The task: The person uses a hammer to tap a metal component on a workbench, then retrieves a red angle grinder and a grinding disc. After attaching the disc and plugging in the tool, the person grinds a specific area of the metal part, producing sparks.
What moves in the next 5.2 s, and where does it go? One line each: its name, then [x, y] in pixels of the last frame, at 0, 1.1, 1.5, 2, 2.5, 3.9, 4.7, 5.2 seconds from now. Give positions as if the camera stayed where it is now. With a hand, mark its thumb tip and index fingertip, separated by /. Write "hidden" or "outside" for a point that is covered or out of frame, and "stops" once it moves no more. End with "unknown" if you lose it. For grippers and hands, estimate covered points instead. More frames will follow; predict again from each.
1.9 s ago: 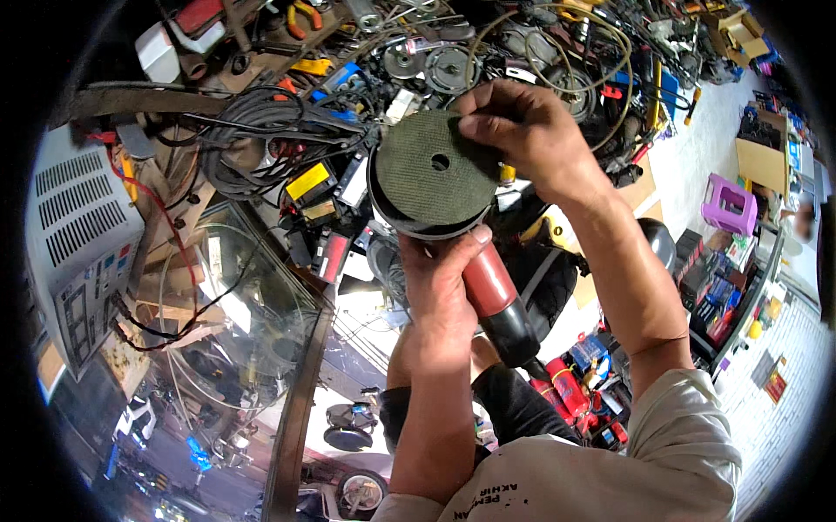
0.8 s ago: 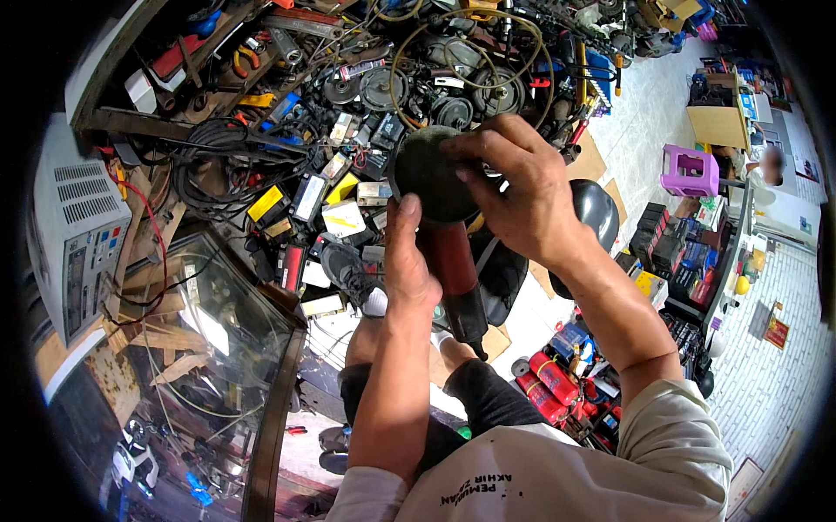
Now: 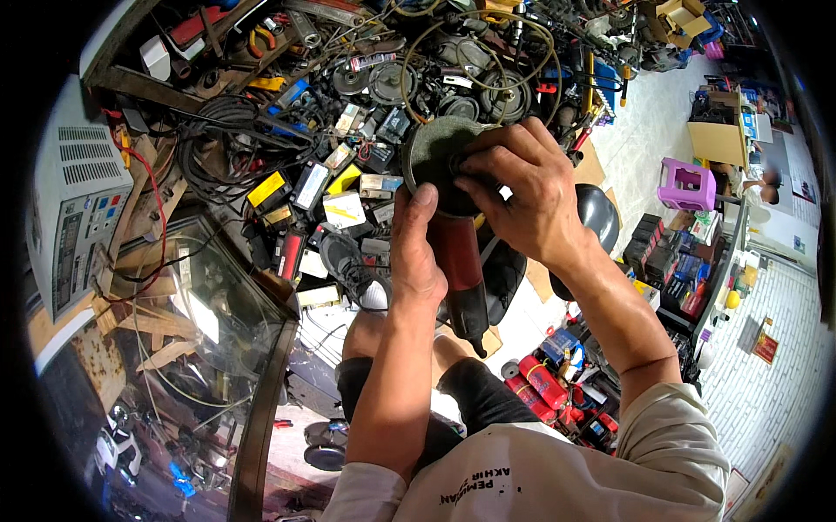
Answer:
red angle grinder: [455, 248] [471, 249] [470, 252] [464, 259] [448, 264] [412, 295] outside outside
green grinding disc: [448, 164] [471, 167] [470, 169] [460, 182] [444, 192] [388, 224] outside outside
grinder lock nut: [458, 163] [479, 165] [478, 167] [466, 182] [447, 191] [387, 226] outside outside
left hand: [424, 189]/[435, 168] [438, 188]/[456, 169] [439, 189]/[455, 169] [417, 188]/[450, 164] [409, 184]/[428, 166] [330, 235]/[361, 204] outside outside
right hand: [475, 185]/[478, 164] [502, 187]/[525, 180] [502, 189]/[519, 179] [489, 203]/[481, 168] [471, 212]/[458, 186] [499, 193]/[477, 192] [609, 408]/[602, 381] outside

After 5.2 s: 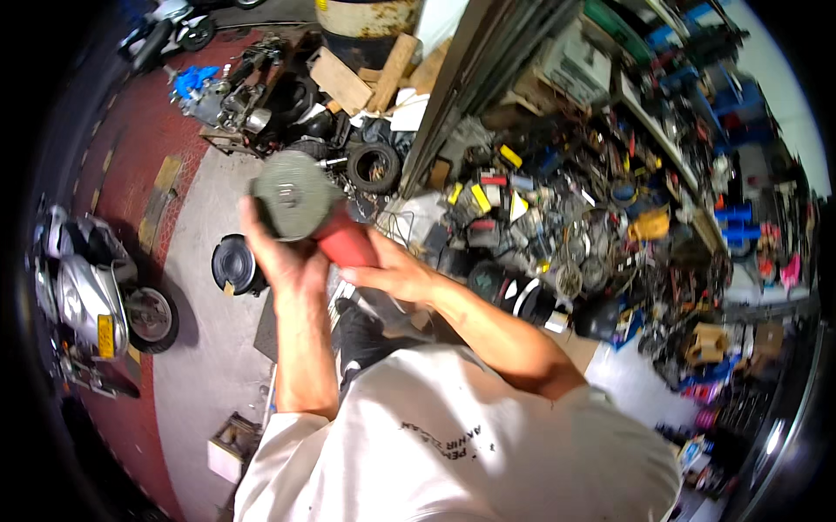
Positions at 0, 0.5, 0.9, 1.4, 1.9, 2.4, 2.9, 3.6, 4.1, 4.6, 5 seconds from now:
red angle grinder: [340, 238] [133, 348] [152, 294] [172, 295] [221, 264] [304, 207] [311, 189] [313, 212] [297, 238] [307, 255] [303, 250]
green grinding disc: [290, 196] [90, 381] [90, 292] [118, 283] [176, 253] [272, 199] [281, 179] [289, 202] [273, 229] [287, 246] [278, 238]
grinder lock nut: [287, 197] hidden hidden hidden hidden hidden hidden [288, 202] [273, 229] [286, 246] [278, 238]
power plug on black cord: hidden hidden [128, 62] outside [401, 109] [420, 122] [422, 122] [396, 108] [392, 157] [403, 183] [412, 203]
white extension socket: hidden hidden hidden hidden [361, 106] [361, 106] [361, 106] [361, 106] [391, 175] stops
left hand: [246, 200]/[283, 173] [129, 368]/[137, 314] [143, 322]/[160, 266] [169, 301]/[187, 277] [221, 261]/[232, 253] [307, 203]/[313, 209] [314, 182]/[319, 192] [317, 206]/[322, 214] [303, 233]/[310, 240] [311, 253]/[319, 256] [306, 246]/[312, 251]
right hand: [344, 279]/[342, 231] [149, 368]/[144, 324] [116, 103]/[112, 126] outside [393, 101]/[395, 105] [416, 118]/[423, 119] [417, 119]/[423, 116] [386, 105]/[393, 105] [385, 143]/[384, 148] [388, 151]/[393, 152] [407, 198]/[409, 204]

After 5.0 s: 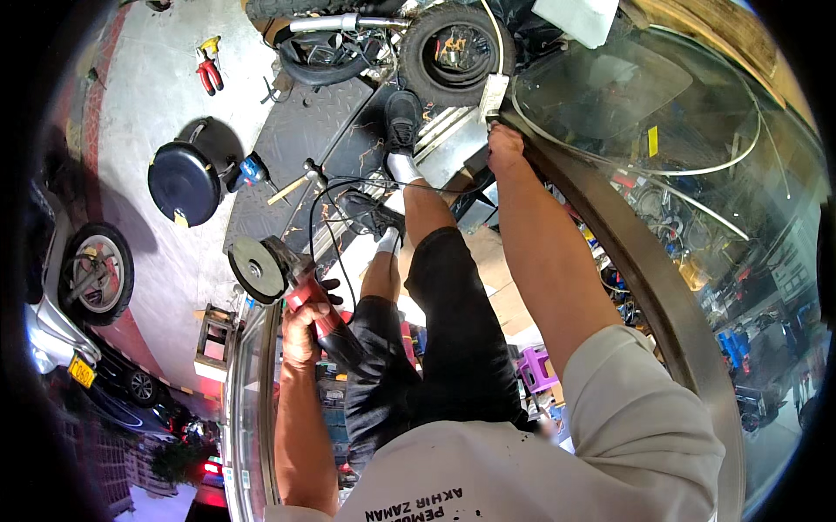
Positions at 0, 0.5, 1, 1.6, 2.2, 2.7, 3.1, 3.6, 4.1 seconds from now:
red angle grinder: [311, 298] [323, 296] [316, 298] [316, 280] [276, 198] hidden hidden hidden [232, 26]
green grinding disc: [256, 268] [274, 264] [265, 266] [268, 246] [249, 104] hidden hidden hidden hidden
grinder lock nut: [255, 268] [272, 265] [264, 267] [266, 246] [249, 104] hidden hidden hidden hidden
power plug on black cord: [492, 123] [491, 120] [486, 117] [494, 111] [500, 101] hidden hidden hidden hidden
white extension socket: [494, 97] [494, 97] [488, 93] [493, 84] [466, 85] stops
left hand: [321, 311]/[325, 279] [336, 309]/[339, 277] [329, 308]/[330, 277] [333, 293]/[335, 265] [325, 196]/[295, 184] [78, 208]/[100, 87] unknown
right hand: [491, 121]/[489, 130] [490, 121]/[498, 138] [488, 117]/[481, 125] [487, 107]/[483, 111] [317, 227]/[322, 170] unknown

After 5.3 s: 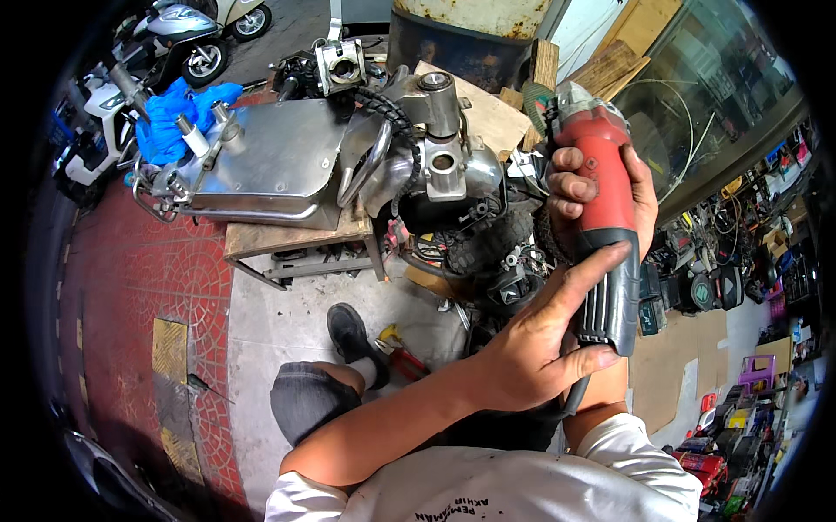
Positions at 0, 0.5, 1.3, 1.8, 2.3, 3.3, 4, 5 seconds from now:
red angle grinder: [601, 202] [577, 166] [586, 162] [582, 164] [556, 135] [518, 125] [516, 119] [523, 119]
green grinding disc: [538, 107] [540, 81] [529, 90] [514, 98] [464, 65] [445, 63] stops
left hand: [604, 359]/[606, 246] [600, 224]/[587, 205] [634, 260]/[593, 184] [615, 248]/[567, 163] [430, 205]/[449, 223] [398, 198]/[419, 215] stops
right hand: [629, 148]/[563, 131] [607, 113]/[566, 107] [506, 121]/[643, 97] [519, 102]/[597, 90] [460, 104]/[547, 37] [435, 104]/[508, 33] [438, 98]/[507, 33] [437, 97]/[505, 33]

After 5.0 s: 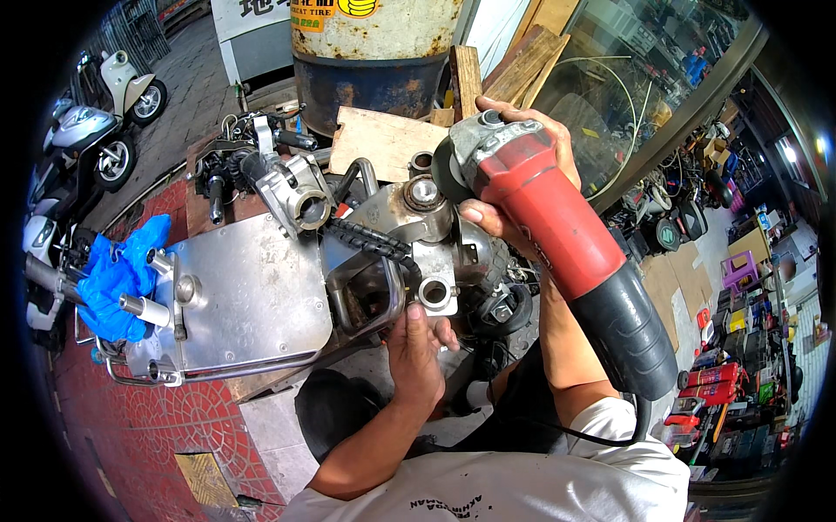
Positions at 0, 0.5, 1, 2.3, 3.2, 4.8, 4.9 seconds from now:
left hand: [409, 307]/[435, 314] [411, 306]/[436, 318] [412, 306]/[436, 320] [414, 305]/[440, 314] [410, 306]/[435, 313] [427, 308]/[452, 318] [425, 309]/[450, 318]

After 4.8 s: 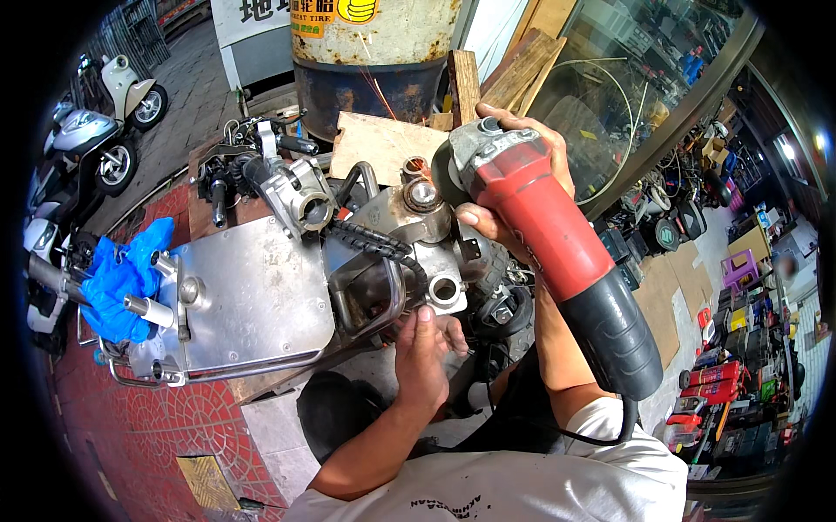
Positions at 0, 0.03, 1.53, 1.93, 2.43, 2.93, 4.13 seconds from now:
red angle grinder: [550, 239] [542, 239] [545, 241] [549, 244] [538, 258] [524, 279] [531, 295]
steel steering fork assembly: [438, 260] [438, 260] [451, 250] [464, 245] [455, 252] [446, 252] [443, 244]
left hand: [423, 309]/[448, 319] [421, 310]/[446, 319] [466, 300]/[484, 306] [483, 282]/[499, 287] [483, 277]/[501, 284] [494, 280]/[507, 270] [492, 280]/[506, 280]
right hand: [448, 220]/[510, 121] [445, 221]/[506, 122] [444, 218]/[505, 121] [449, 218]/[511, 121] [441, 223]/[514, 130] [435, 219]/[523, 147] [432, 233]/[536, 145]

